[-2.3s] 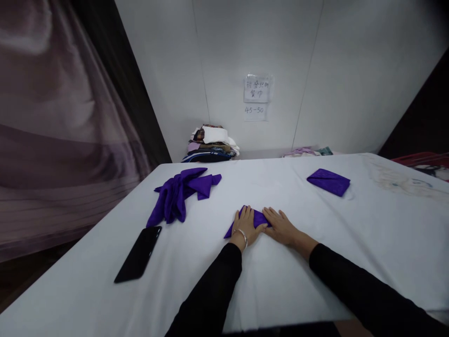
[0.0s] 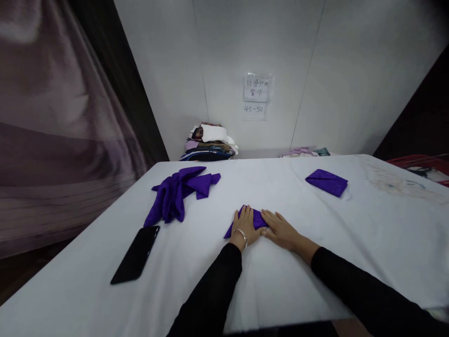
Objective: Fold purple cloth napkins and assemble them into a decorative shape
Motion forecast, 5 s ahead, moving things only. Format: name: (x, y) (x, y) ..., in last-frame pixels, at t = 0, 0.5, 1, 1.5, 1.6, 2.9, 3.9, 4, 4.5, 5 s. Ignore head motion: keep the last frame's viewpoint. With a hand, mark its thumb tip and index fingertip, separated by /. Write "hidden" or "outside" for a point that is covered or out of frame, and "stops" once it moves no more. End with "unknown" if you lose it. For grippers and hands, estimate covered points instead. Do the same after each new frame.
purple cloth napkin: (251, 219) (252, 218) (252, 218) (266, 228) (264, 236) (268, 243) (263, 246) (262, 247) (258, 248) (259, 248)
left hand: (262, 225)/(252, 209) (249, 213)/(242, 203) (252, 211)/(249, 211) (262, 235)/(269, 237) (263, 245)/(270, 244) (270, 239)/(273, 228) (266, 247)/(255, 227) (263, 250)/(252, 229) (241, 256)/(226, 237) (262, 270)/(247, 241)

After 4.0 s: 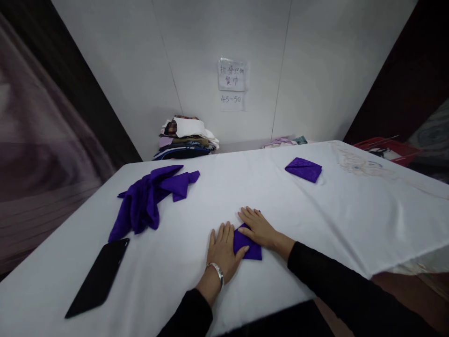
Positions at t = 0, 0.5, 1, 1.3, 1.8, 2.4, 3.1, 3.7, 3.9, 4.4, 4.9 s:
purple cloth napkin: (245, 242) (241, 244) (241, 245) (241, 244) (245, 244) (247, 239) (247, 238) (242, 233) (242, 230) (235, 221) (241, 221)
left hand: (246, 246)/(234, 226) (223, 257)/(208, 239) (244, 267)/(230, 240) (225, 258)/(209, 242) (253, 259)/(239, 232) (253, 258)/(239, 233) (242, 230)/(241, 233) (242, 222)/(242, 214) (244, 220)/(243, 219) (230, 214)/(229, 212) (213, 213)/(209, 212)

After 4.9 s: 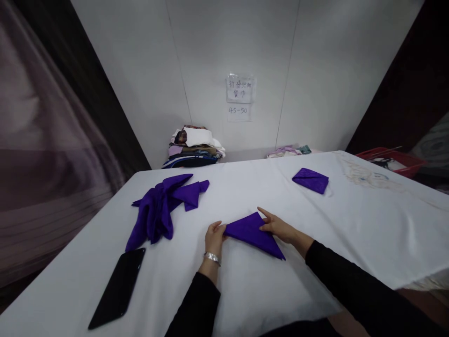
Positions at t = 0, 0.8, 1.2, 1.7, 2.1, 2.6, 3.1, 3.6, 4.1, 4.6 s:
purple cloth napkin: (254, 232) (250, 232) (253, 230) (256, 232) (259, 234) (256, 233) (257, 242) (261, 232) (262, 226) (268, 220)
left hand: (226, 223)/(222, 222) (226, 237)/(229, 238) (254, 231)/(247, 217) (254, 233)/(243, 218) (252, 229)/(243, 217) (244, 231)/(240, 223) (244, 240)/(240, 238) (254, 233)/(254, 228) (258, 227)/(255, 222) (258, 216)/(255, 213)
right hand: (260, 229)/(258, 208) (251, 256)/(247, 231) (251, 257)/(246, 232) (273, 262)/(266, 237) (293, 259)/(283, 240) (272, 237)/(269, 228) (273, 237)/(267, 231) (271, 216)/(264, 208) (267, 227)/(262, 219) (271, 227)/(267, 211)

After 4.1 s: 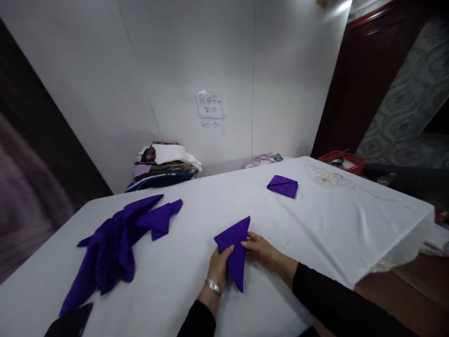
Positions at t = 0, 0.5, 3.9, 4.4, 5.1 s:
purple cloth napkin: (235, 246) (241, 240) (264, 177) (265, 181) (265, 181)
left hand: (235, 246)/(232, 241) (235, 234)/(232, 230) unknown
right hand: (243, 245)/(238, 237) (247, 244)/(243, 226) (259, 186)/(257, 184) (247, 208)/(242, 202) (251, 244)/(245, 247)

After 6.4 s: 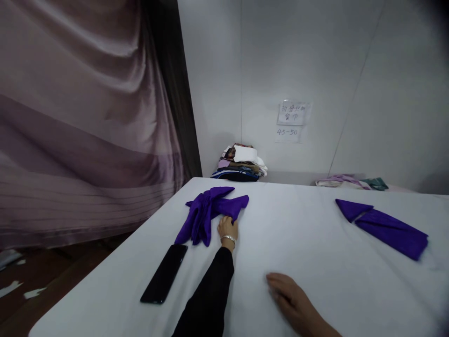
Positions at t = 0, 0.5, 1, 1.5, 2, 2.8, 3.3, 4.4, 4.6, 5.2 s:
purple cloth napkin: (232, 208) (276, 258) (285, 273) (283, 270) (292, 263) (291, 260) (292, 269) (293, 267) (295, 240) (304, 269)
left hand: (235, 222)/(236, 223) (296, 310)/(301, 306) (263, 260)/(257, 247) (259, 249)/(258, 246) (252, 241)/(251, 240) (320, 314)/(326, 314) (307, 302)/(310, 302) (311, 314)/(314, 308) (286, 261)/(295, 264) (239, 262)/(250, 254)
right hand: (277, 295)/(269, 282) (300, 261)/(298, 245) (306, 263)/(309, 246) (292, 283)/(286, 264) (343, 279)/(342, 266) (314, 283)/(317, 292) (318, 285)/(315, 269) (272, 230)/(270, 231) (302, 201)/(299, 204) (398, 269)/(399, 276)

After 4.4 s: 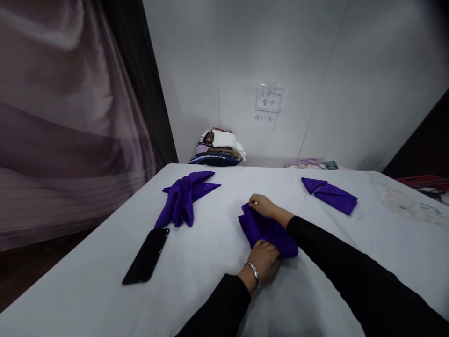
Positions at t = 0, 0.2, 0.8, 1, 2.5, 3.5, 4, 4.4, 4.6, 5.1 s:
purple cloth napkin: (267, 232) (270, 211) (277, 230) (272, 235) (289, 249) (301, 253) (286, 242) (260, 258) (265, 249) (288, 161)
left hand: (280, 262)/(282, 258) (262, 228)/(269, 229) (222, 234)/(232, 226) (224, 218)/(229, 214) (255, 274)/(260, 275) (264, 212)/(259, 208) (230, 209)/(228, 211) (207, 253)/(212, 249) (210, 229)/(213, 213) (209, 134)/(207, 124)
right hand: (251, 205)/(248, 206) (276, 178)/(273, 181) (337, 219)/(337, 224) (320, 221)/(321, 224) (359, 261)/(355, 246) (313, 302)/(303, 304) (325, 274)/(315, 274) unknown

